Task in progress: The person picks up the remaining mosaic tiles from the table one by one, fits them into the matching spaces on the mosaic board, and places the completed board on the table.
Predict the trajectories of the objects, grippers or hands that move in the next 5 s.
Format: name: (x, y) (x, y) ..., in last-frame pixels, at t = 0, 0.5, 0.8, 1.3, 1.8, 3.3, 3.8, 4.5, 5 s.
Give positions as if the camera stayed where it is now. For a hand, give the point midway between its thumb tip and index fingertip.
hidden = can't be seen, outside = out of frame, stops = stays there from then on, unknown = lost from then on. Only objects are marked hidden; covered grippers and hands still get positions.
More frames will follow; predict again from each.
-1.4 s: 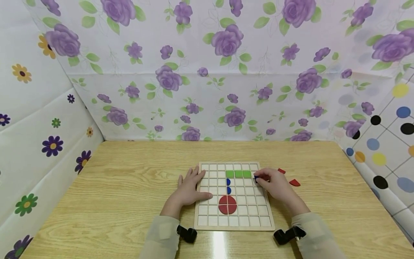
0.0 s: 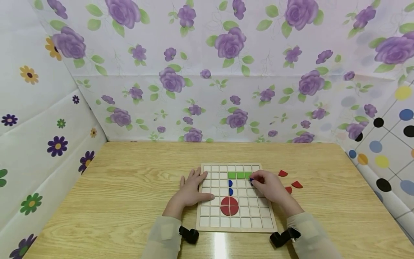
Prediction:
right hand: (248, 178) (247, 179) (246, 180) (248, 181) (247, 182) (250, 179) (258, 175) (270, 174) (273, 183)

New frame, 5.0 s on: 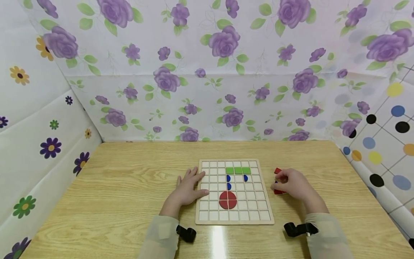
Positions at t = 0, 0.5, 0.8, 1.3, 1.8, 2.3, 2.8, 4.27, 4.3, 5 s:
blue semicircle tile: (276, 182) (276, 183) (275, 182) (273, 182) (269, 181) (266, 182) (263, 182) (254, 184) stops
right hand: (269, 181) (270, 183) (269, 183) (267, 182) (263, 182) (260, 182) (257, 182) (250, 185) stops

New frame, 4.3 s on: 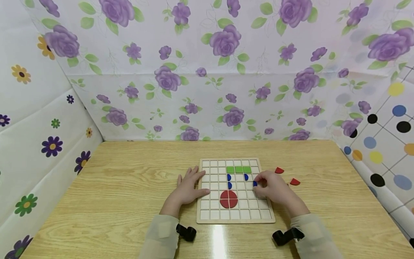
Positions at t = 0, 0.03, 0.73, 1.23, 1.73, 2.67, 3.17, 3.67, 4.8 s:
right hand: (250, 184) (250, 184) (247, 184) (246, 184) (246, 184) (246, 184) (246, 183) (247, 181) (256, 175)

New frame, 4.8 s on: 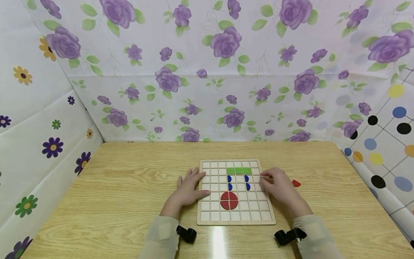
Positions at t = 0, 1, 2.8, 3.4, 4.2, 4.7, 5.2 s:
red quarter-circle tile: hidden (278, 175) (279, 180) (277, 177) (274, 177) (272, 177) (270, 178)
right hand: (257, 176) (269, 173) (270, 181) (268, 177) (265, 175) (264, 175) (262, 175)

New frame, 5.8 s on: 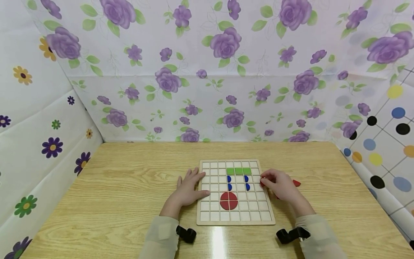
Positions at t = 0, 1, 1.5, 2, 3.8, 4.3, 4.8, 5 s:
red quarter-circle tile: (264, 181) (257, 184) (255, 186) (254, 186) (248, 189) (246, 190) (245, 192) (244, 194)
right hand: (257, 177) (252, 179) (250, 180) (249, 181) (245, 183) (244, 185) (242, 187) (242, 188)

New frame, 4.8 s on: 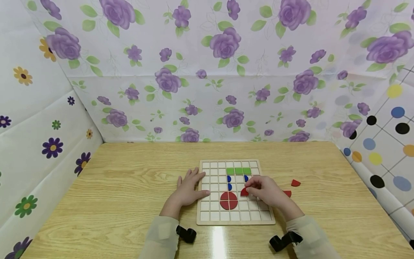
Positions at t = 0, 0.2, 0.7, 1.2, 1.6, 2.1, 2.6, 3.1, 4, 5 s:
right hand: (242, 187) (242, 188) (241, 189) (240, 191) (240, 193) (241, 188) (250, 185) (262, 184) (274, 191) (274, 194)

